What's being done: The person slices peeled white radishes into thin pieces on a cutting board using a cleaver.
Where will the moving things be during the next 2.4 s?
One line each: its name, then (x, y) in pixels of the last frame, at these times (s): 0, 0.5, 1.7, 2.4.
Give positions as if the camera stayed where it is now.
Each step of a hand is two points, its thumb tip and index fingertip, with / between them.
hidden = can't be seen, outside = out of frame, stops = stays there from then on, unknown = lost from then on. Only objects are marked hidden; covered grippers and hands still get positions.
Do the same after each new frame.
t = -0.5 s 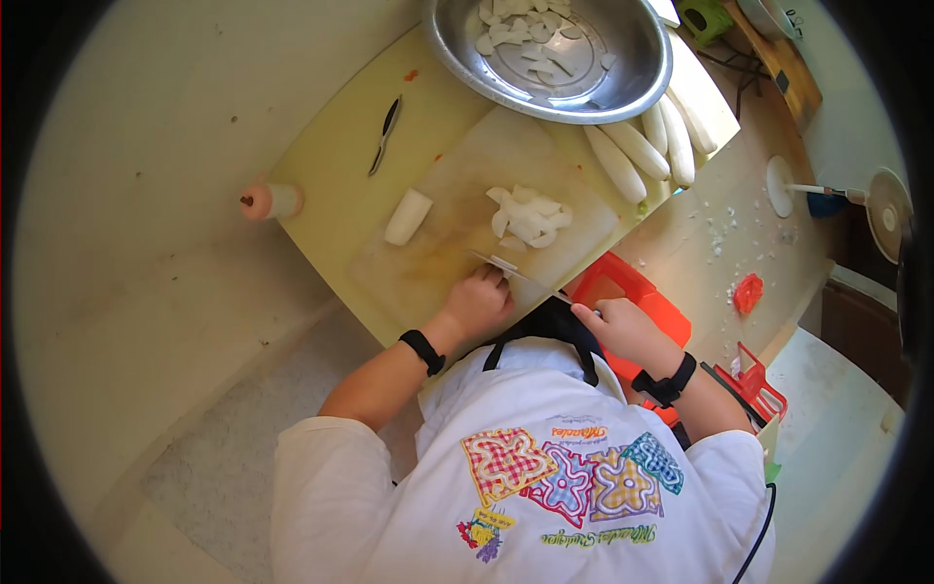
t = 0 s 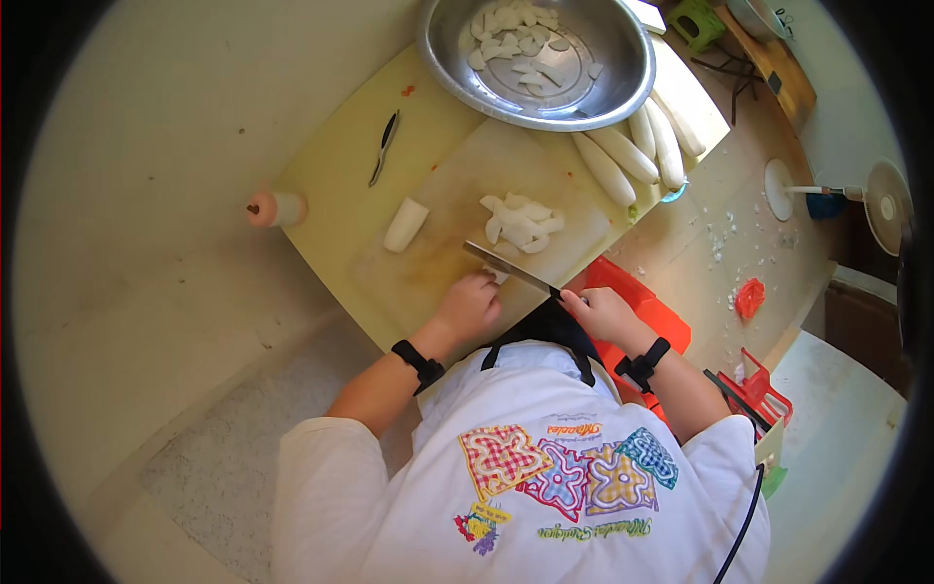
steel cleaver: (522, 273) (550, 300) (598, 349) (556, 305)
thin white radish slice: (507, 271) (518, 275) (517, 211) hidden
left hand: (496, 302)/(497, 292) (474, 288)/(470, 269) (531, 222)/(520, 216) (446, 285)/(444, 280)
right hand: (564, 294)/(585, 316) (585, 333)/(616, 323) (624, 384)/(652, 382) (595, 344)/(618, 348)

